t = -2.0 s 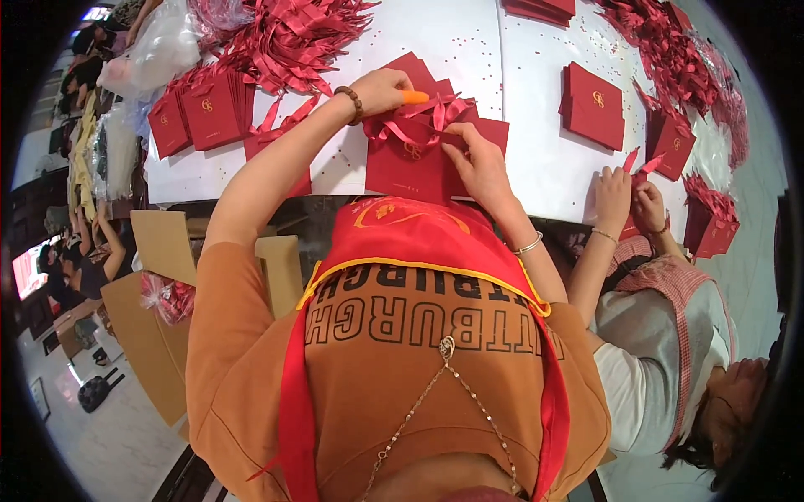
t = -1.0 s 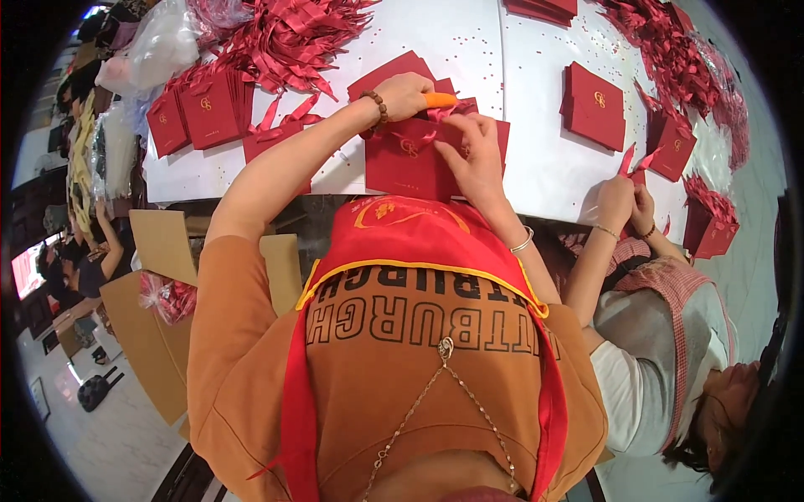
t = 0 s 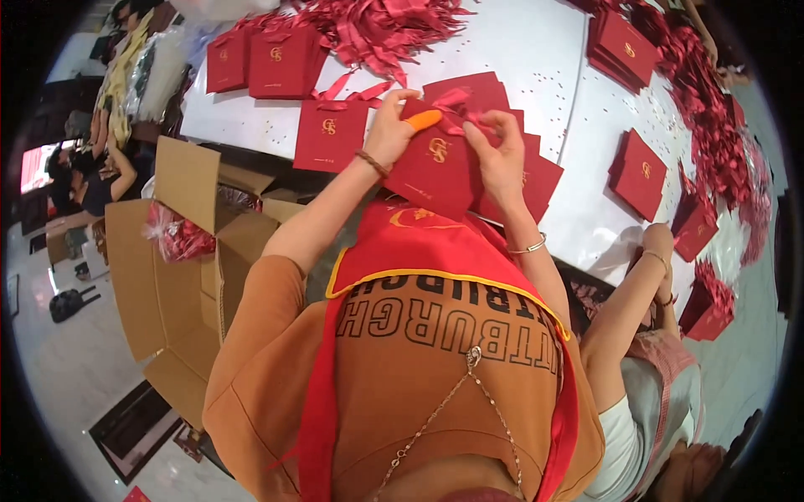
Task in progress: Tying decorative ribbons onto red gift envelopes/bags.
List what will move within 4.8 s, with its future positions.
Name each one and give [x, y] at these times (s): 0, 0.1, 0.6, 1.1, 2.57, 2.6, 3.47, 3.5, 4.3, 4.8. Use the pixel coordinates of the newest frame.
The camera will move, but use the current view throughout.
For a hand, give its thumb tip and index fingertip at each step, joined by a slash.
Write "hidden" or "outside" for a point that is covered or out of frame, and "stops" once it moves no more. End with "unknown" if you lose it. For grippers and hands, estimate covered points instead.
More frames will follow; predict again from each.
orange-handled hook tool: [423, 120] [376, 113] [319, 110] [316, 102] [467, 131] [467, 133] [479, 142] [479, 143] [480, 143] [474, 141]
red gift bag with gold logo: [435, 163] [395, 155] [337, 135] stops
red gift bag with gold logo: [533, 188] [533, 188] [533, 188] [508, 182] [500, 168] [500, 169] [503, 177] stops
red satin ribbon: hidden hidden hidden hidden [414, 84] [414, 84] [420, 102] [419, 103] [423, 113] [422, 103]
left hand: [434, 117]/[419, 94] [383, 107]/[371, 89] [322, 105]/[305, 99] [318, 96]/[312, 92] [478, 125]/[480, 125] [478, 127]/[480, 126] [484, 137]/[481, 133] [484, 137]/[482, 133] [482, 145]/[490, 126] [479, 140]/[477, 131]
right hand: [469, 126]/[481, 115] [446, 125]/[457, 108] [477, 140]/[478, 130] [514, 170]/[534, 150] [492, 141]/[493, 130] [491, 142]/[493, 131] [490, 152]/[491, 137] [490, 152]/[491, 137] [489, 154]/[486, 138] [483, 158]/[486, 144]

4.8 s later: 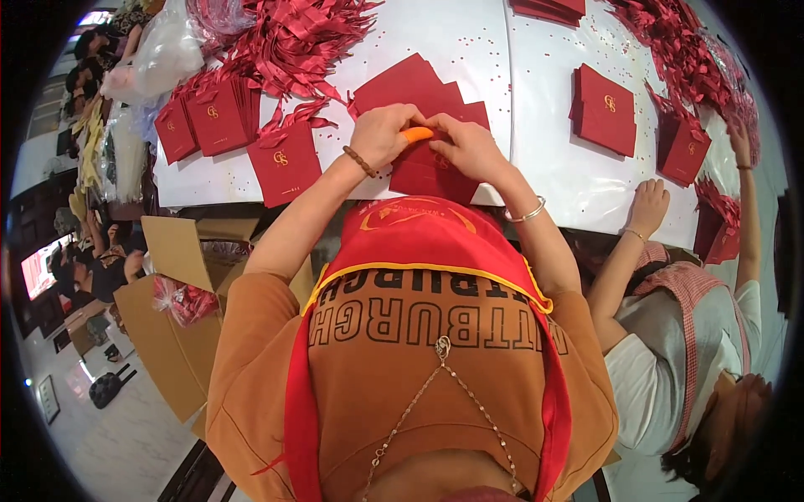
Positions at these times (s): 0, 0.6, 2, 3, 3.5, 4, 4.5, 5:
orange-handled hook tool: [417, 133] [418, 130] [430, 117] [450, 140] [454, 137] [431, 118] [434, 129] [406, 75]
red gift bag with gold logo: [436, 169] [426, 172] [434, 165] [440, 171] [439, 169] [427, 167] [416, 167] [410, 161]
red satin ribbon: [354, 113] [393, 162] hidden [429, 104] [432, 99] [429, 150] [403, 159] [409, 138]
left hand: [422, 130]/[418, 121] [420, 135]/[417, 135] [429, 108]/[423, 104] [454, 135]/[451, 131] [455, 135]/[456, 123] [446, 121]/[444, 116] [437, 134]/[426, 136] [412, 72]/[406, 85]
right hand: [431, 146]/[430, 131] [424, 154]/[428, 146] [439, 133]/[443, 121] [467, 142]/[469, 127] [467, 146]/[466, 131] [461, 146]/[463, 132] [446, 149]/[446, 136] [440, 147]/[438, 135]

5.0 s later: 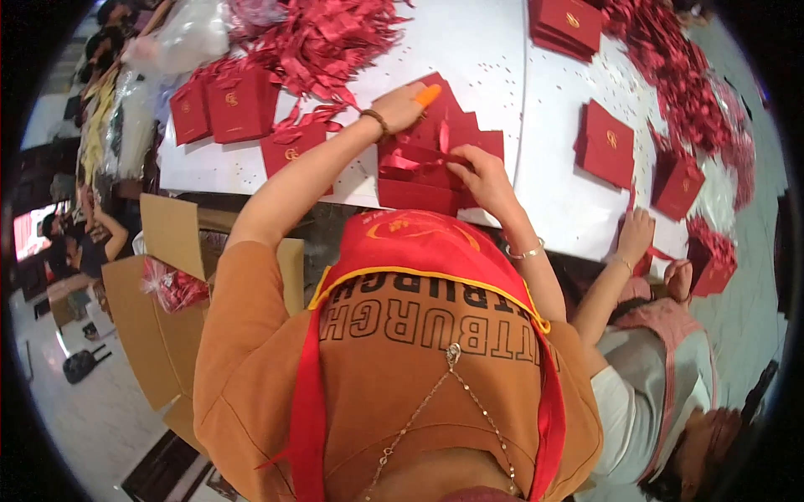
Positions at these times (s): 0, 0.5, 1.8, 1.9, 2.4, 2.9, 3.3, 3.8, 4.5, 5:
orange-handled hook tool: [427, 94] [450, 108] hidden hidden hidden [407, 120] [429, 149] [436, 150] [437, 147] [446, 149]
red gift bag with gold logo: [421, 177] [422, 189] [447, 181] [447, 181] [450, 180] [450, 178] [451, 184] stops
red satin ribbon: [421, 156] [440, 149] [457, 119] [456, 116] [462, 126] [461, 118] stops
red satin ribbon: hidden hidden hidden hidden hidden [365, 92] [365, 108] [365, 107] [367, 117] [370, 117]
left hand: [433, 93]/[425, 104] [455, 99]/[442, 102] [382, 83]/[385, 76] [376, 79]/[379, 72] [372, 73]/[371, 71] [418, 118]/[419, 115] [437, 145]/[435, 143] [439, 149]/[438, 145] [442, 145]/[441, 141] [444, 141]/[446, 133]
right hand: [451, 167]/[451, 155] [450, 172]/[450, 162] [460, 159]/[469, 146] [469, 152]/[477, 142] [477, 144]/[487, 139] [463, 145]/[467, 136] [454, 153]/[457, 137] stops

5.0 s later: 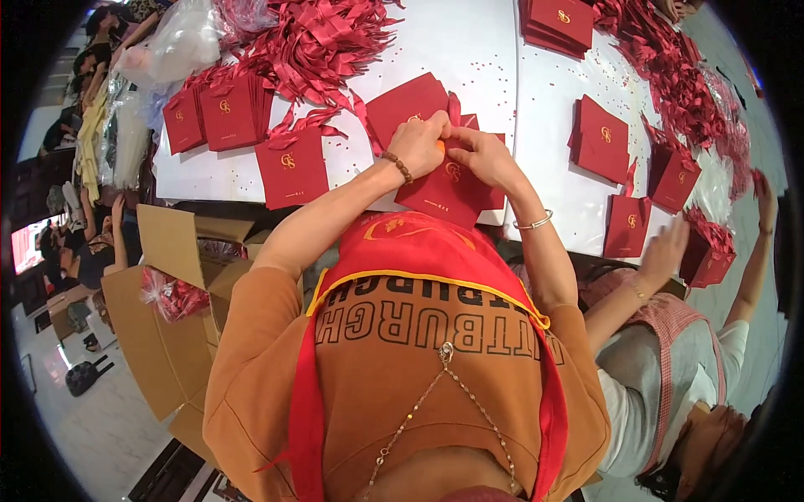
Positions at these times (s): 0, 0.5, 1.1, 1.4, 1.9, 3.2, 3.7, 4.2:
orange-handled hook tool: [441, 147] [441, 155] [439, 148] [437, 141] [440, 130] [367, 114] [373, 126] [399, 117]
red gift bag with gold logo: [447, 183] [446, 186] [443, 187] [443, 186] [440, 186] [443, 182] [442, 182] [427, 178]
red satin ribbon: [363, 118] [370, 129] [374, 133] [413, 163] [407, 171] [400, 158] [398, 164] [403, 143]
left hand: [439, 139]/[440, 131] [440, 143]/[444, 127] [438, 144]/[441, 126] [439, 139]/[432, 129] [437, 138]/[428, 136] [372, 113]/[369, 118] [376, 123]/[375, 111] [402, 116]/[413, 99]
right hand: [452, 154]/[447, 134] [452, 156]/[445, 135] [450, 159]/[444, 138] [449, 158]/[450, 144] [444, 158]/[445, 149] [446, 150]/[456, 138] [446, 149]/[455, 138] [426, 146]/[432, 132]

